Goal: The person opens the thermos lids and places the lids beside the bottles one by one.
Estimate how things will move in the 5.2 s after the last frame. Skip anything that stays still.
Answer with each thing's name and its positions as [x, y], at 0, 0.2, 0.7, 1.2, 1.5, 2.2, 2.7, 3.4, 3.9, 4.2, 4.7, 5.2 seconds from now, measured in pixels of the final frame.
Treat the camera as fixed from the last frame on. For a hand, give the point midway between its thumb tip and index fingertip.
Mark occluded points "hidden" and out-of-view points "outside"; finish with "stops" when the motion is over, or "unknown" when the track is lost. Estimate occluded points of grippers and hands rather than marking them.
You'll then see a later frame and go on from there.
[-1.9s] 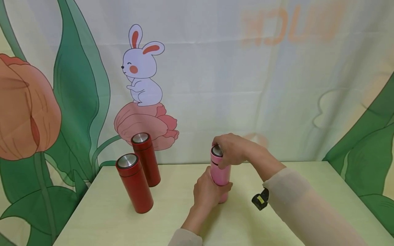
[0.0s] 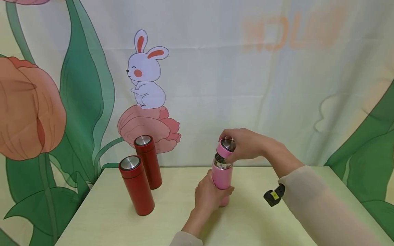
pink thermos bottle: [222, 182] [222, 182] [222, 182] [222, 181] [222, 181] [222, 182] [222, 182] [222, 182] [222, 181] [221, 181] [227, 177] [236, 170]
pink thermos lid: [226, 147] [231, 146] [236, 150] [242, 156] [243, 162] [244, 170] [245, 179] [244, 186] [243, 191] [242, 192] [248, 190] [257, 184]
left hand: [218, 175] [218, 175] [218, 175] [218, 176] [219, 176] [218, 177] [218, 178] [217, 181] [217, 182] [217, 180] [223, 177] [230, 170]
right hand: [216, 149] [220, 147] [225, 150] [229, 154] [229, 158] [229, 164] [231, 171] [230, 179] [229, 184] [230, 184] [234, 183] [243, 177]

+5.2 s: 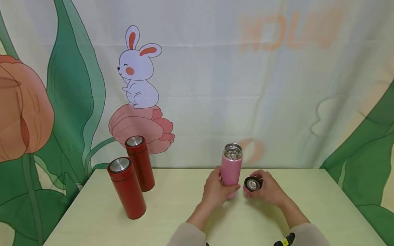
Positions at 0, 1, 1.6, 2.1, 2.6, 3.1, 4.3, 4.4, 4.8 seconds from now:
pink thermos bottle: [231, 172] [245, 163] stops
pink thermos lid: [252, 186] [265, 179] stops
left hand: [225, 171] [238, 163] [238, 162] [238, 161] [229, 165] [213, 178] [157, 204] [151, 205] [132, 199]
right hand: [238, 178] [251, 170] [251, 168] [251, 168] [254, 170] [245, 178] [179, 196] [174, 198] [157, 197]

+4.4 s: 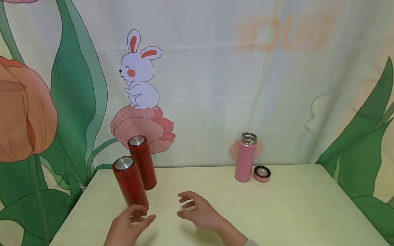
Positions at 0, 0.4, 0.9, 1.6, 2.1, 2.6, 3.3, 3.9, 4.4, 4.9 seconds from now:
red thermos bottle: [132, 190] [132, 190] [133, 192] [133, 191] [138, 192] [145, 192] [163, 190] [184, 188] [200, 187] [213, 186]
red thermos lid with steel top: [124, 166] [124, 166] [125, 167] [125, 166] [130, 166] [137, 167] [158, 166] [181, 163] [198, 162] [213, 162]
left hand: [154, 202] [135, 197] [136, 185] [137, 183] [142, 183] [148, 185] [165, 183] [182, 180] [197, 180] [207, 179]
right hand: [176, 194] [160, 194] [150, 191] [148, 193] [151, 188] [155, 188] [169, 186] [186, 184] [199, 183] [209, 182]

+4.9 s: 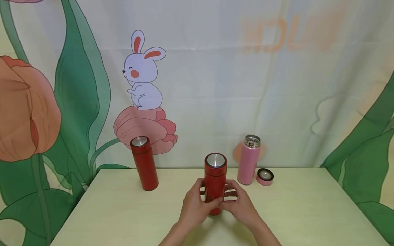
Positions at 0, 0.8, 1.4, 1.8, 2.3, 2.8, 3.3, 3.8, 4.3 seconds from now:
right hand: [211, 184] [215, 186] [215, 187] [213, 188] [214, 188] [219, 177] [213, 164] [209, 165] [209, 166]

